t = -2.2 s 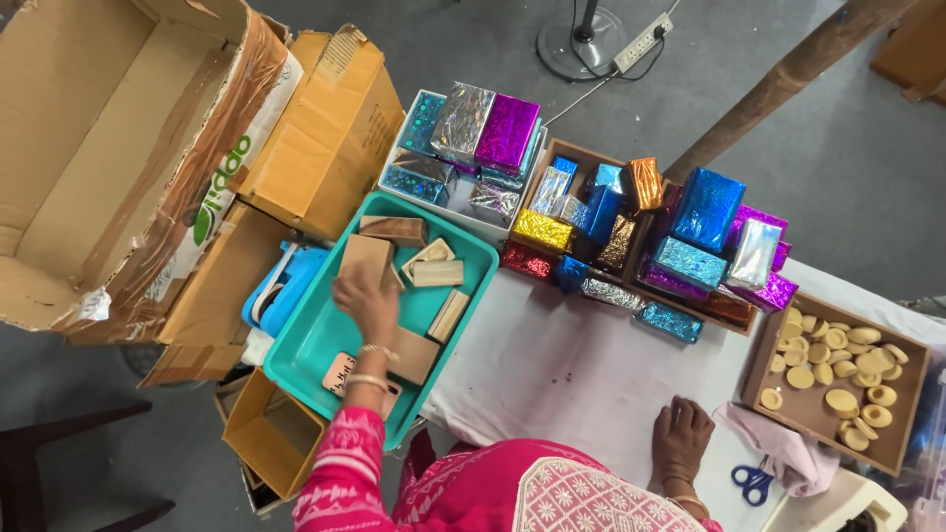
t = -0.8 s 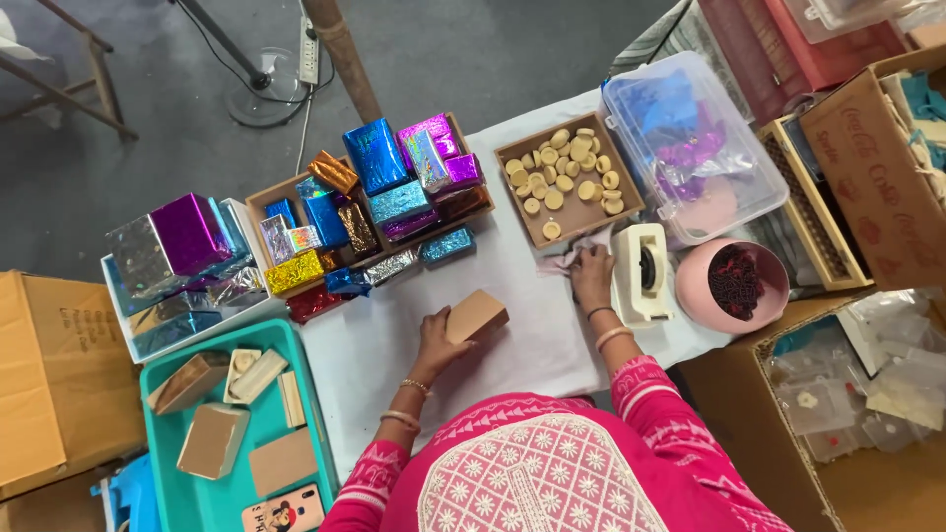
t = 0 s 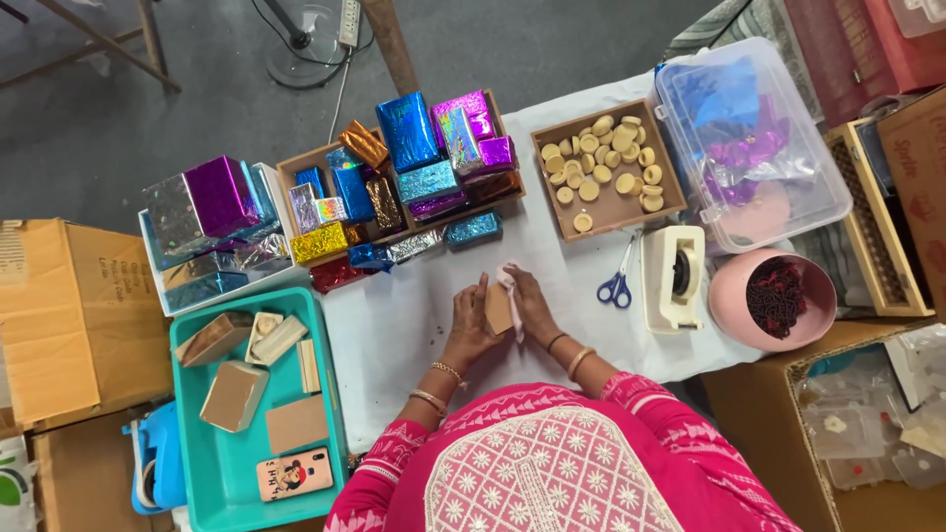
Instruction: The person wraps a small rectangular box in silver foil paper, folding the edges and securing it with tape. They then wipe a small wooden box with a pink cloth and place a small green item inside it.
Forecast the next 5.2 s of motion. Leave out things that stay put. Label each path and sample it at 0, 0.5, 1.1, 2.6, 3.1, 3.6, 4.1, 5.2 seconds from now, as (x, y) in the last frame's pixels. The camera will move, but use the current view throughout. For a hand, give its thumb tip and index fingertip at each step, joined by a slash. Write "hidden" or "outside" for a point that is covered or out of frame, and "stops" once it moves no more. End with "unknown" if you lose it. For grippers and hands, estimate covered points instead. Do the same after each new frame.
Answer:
small hinged wooden box: (498, 307) (499, 312) (506, 293) stops
pink cloth: (508, 288) (507, 273) (532, 274) (524, 330) stops
left hand: (505, 333)/(485, 274) (501, 338)/(480, 282) (492, 294)/(497, 290) (505, 306)/(496, 287) (510, 304)/(494, 286) stops
right hand: (510, 287)/(505, 267) (509, 281)/(508, 268) (531, 293)/(526, 278) (522, 316)/(521, 303) (525, 292)/(519, 274) (526, 294)/(514, 279) stops

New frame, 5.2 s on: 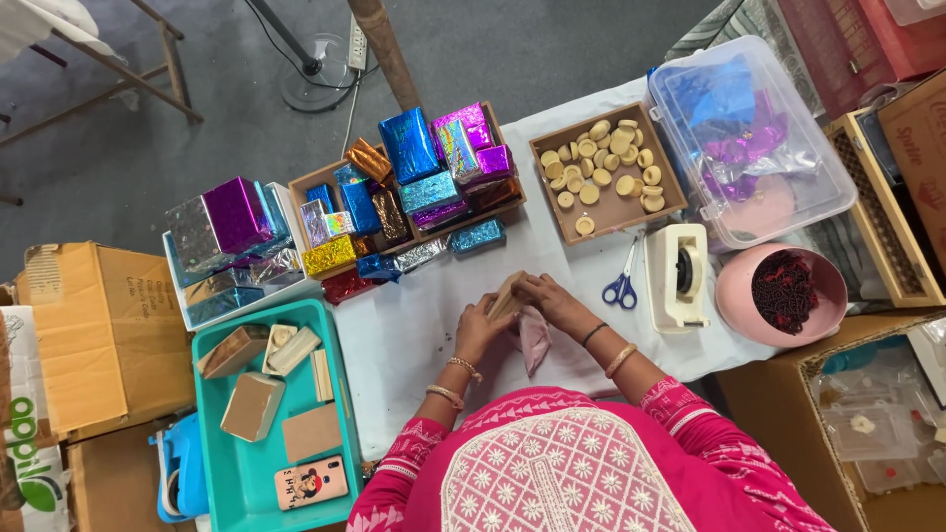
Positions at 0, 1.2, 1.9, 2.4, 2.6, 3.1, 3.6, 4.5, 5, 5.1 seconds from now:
right hand: (525, 302)/(515, 289) (530, 301)/(523, 295) (532, 295)/(526, 289) (535, 302)/(535, 291) (531, 294)/(529, 282) (527, 294)/(532, 288) (542, 297)/(539, 284) (597, 275)/(600, 274) (616, 228)/(622, 232) (616, 229)/(622, 233)

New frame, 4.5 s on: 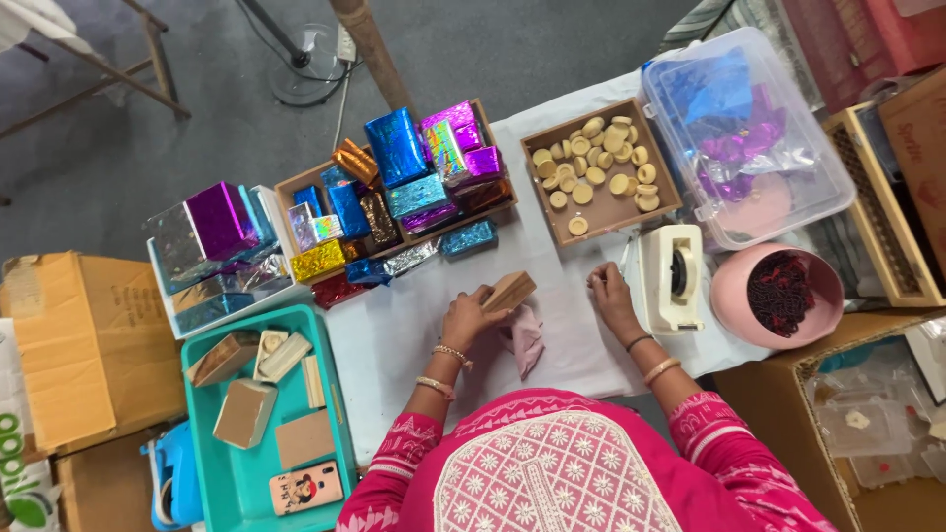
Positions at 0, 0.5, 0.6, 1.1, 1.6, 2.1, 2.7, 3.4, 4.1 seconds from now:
right hand: (592, 276)/(594, 275) (611, 227)/(617, 232) (611, 228)/(617, 233) (619, 237)/(615, 233) (540, 296)/(550, 279) (513, 293)/(523, 270) (513, 292)/(522, 272) (512, 295)/(524, 275) (515, 288)/(523, 276)

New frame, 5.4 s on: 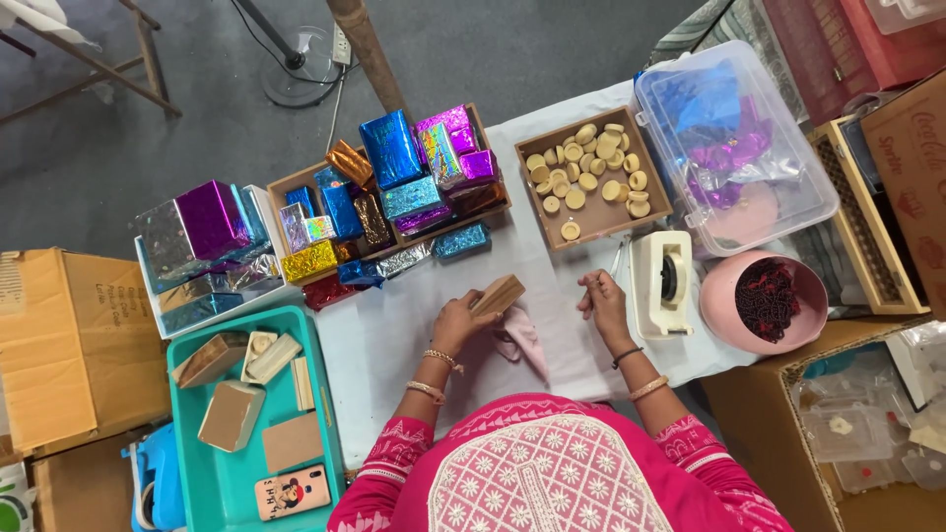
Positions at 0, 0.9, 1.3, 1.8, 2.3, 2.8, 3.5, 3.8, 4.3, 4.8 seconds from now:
small hinged wooden box: (498, 297) (485, 303) (477, 306) (487, 304) (502, 298) (493, 305) (497, 301) (505, 298) (509, 307) (513, 316)
pink cloth: (520, 338) (501, 284) (468, 292) (497, 278) (531, 317) (520, 292) (534, 300) (561, 333) (489, 282) (530, 312)
left hand: (501, 316)/(481, 295) (495, 316)/(480, 295) (484, 308)/(475, 307) (494, 319)/(472, 295) (490, 299)/(486, 287) (499, 300)/(488, 277) (480, 296)/(488, 286) (470, 293)/(488, 289) (484, 291)/(482, 278) (503, 298)/(487, 275)
right hand: (587, 274)/(579, 282) (535, 303)/(521, 288) (480, 309)/(470, 285) (505, 275)/(502, 273) (539, 283)/(512, 285) (512, 302)/(517, 277) (523, 312)/(517, 290) (554, 285)/(521, 292) (496, 305)/(489, 283) (545, 314)/(543, 304)

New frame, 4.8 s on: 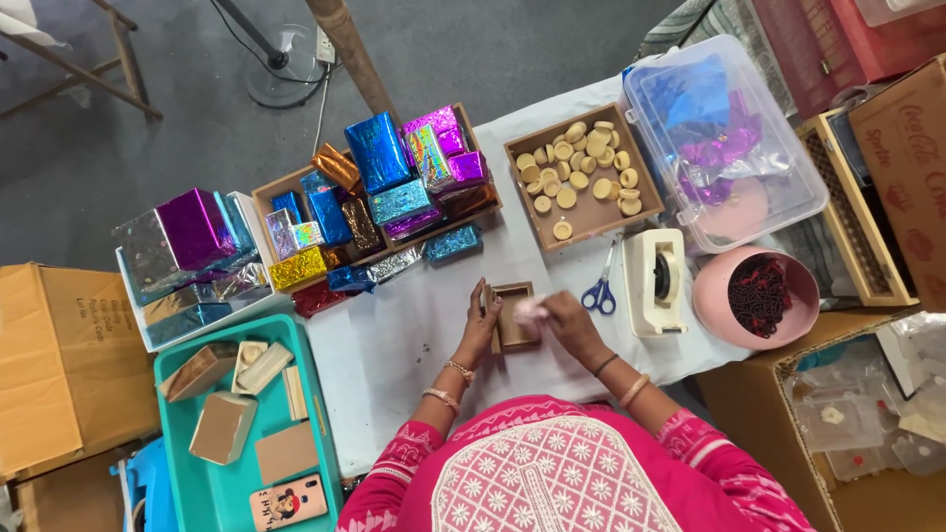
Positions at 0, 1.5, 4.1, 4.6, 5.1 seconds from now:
small hinged wooden box: (511, 318) (525, 314) (502, 274) stops
pink cloth: (528, 313) (568, 299) (561, 294) stops
left hand: (501, 300)/(484, 277) (522, 327)/(489, 291) unknown
right hand: (543, 315)/(540, 305) (577, 310)/(577, 299) (570, 335)/(557, 309) (570, 332)/(562, 306) (571, 325)/(564, 305)

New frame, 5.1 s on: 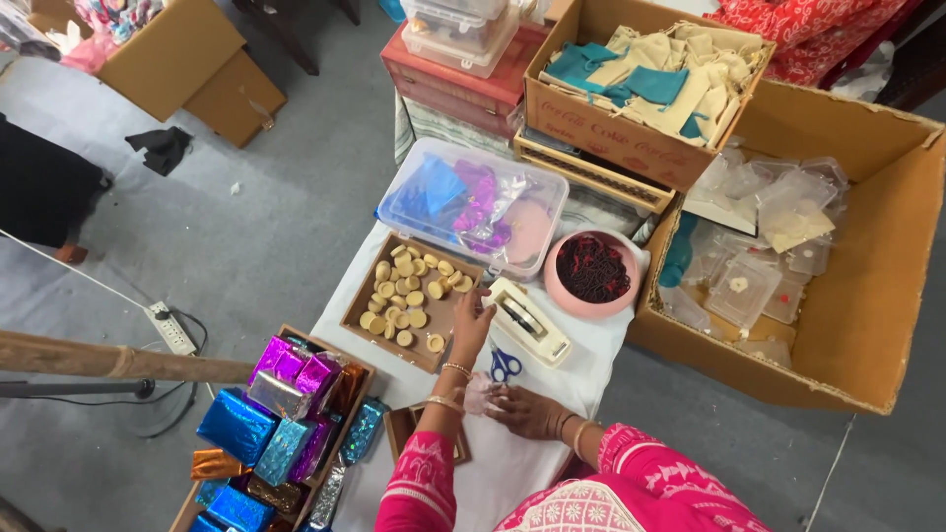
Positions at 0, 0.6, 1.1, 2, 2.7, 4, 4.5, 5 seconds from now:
pink cloth: (482, 393) (506, 410) stops
clear plastic container lid: (473, 204) (473, 204) (470, 195) (477, 190) (476, 198) (475, 232) stops
small green and gold pouch: hidden hidden hidden (517, 268) (494, 288) (452, 486) (451, 498) (461, 493)
left hand: (495, 307)/(489, 293) (494, 281)/(495, 270) (488, 273)/(490, 269) (494, 248)/(488, 232) (490, 291)/(484, 278) (434, 500)/(431, 485) (452, 500)/(441, 499) (462, 502)/(449, 500)
right hand: (506, 420)/(485, 411) (530, 375)/(523, 365) (538, 248)/(531, 226) (543, 248)/(537, 228) (542, 258)/(534, 238) (467, 468)/(460, 462) (458, 483)/(453, 471) (463, 483)/(457, 473)

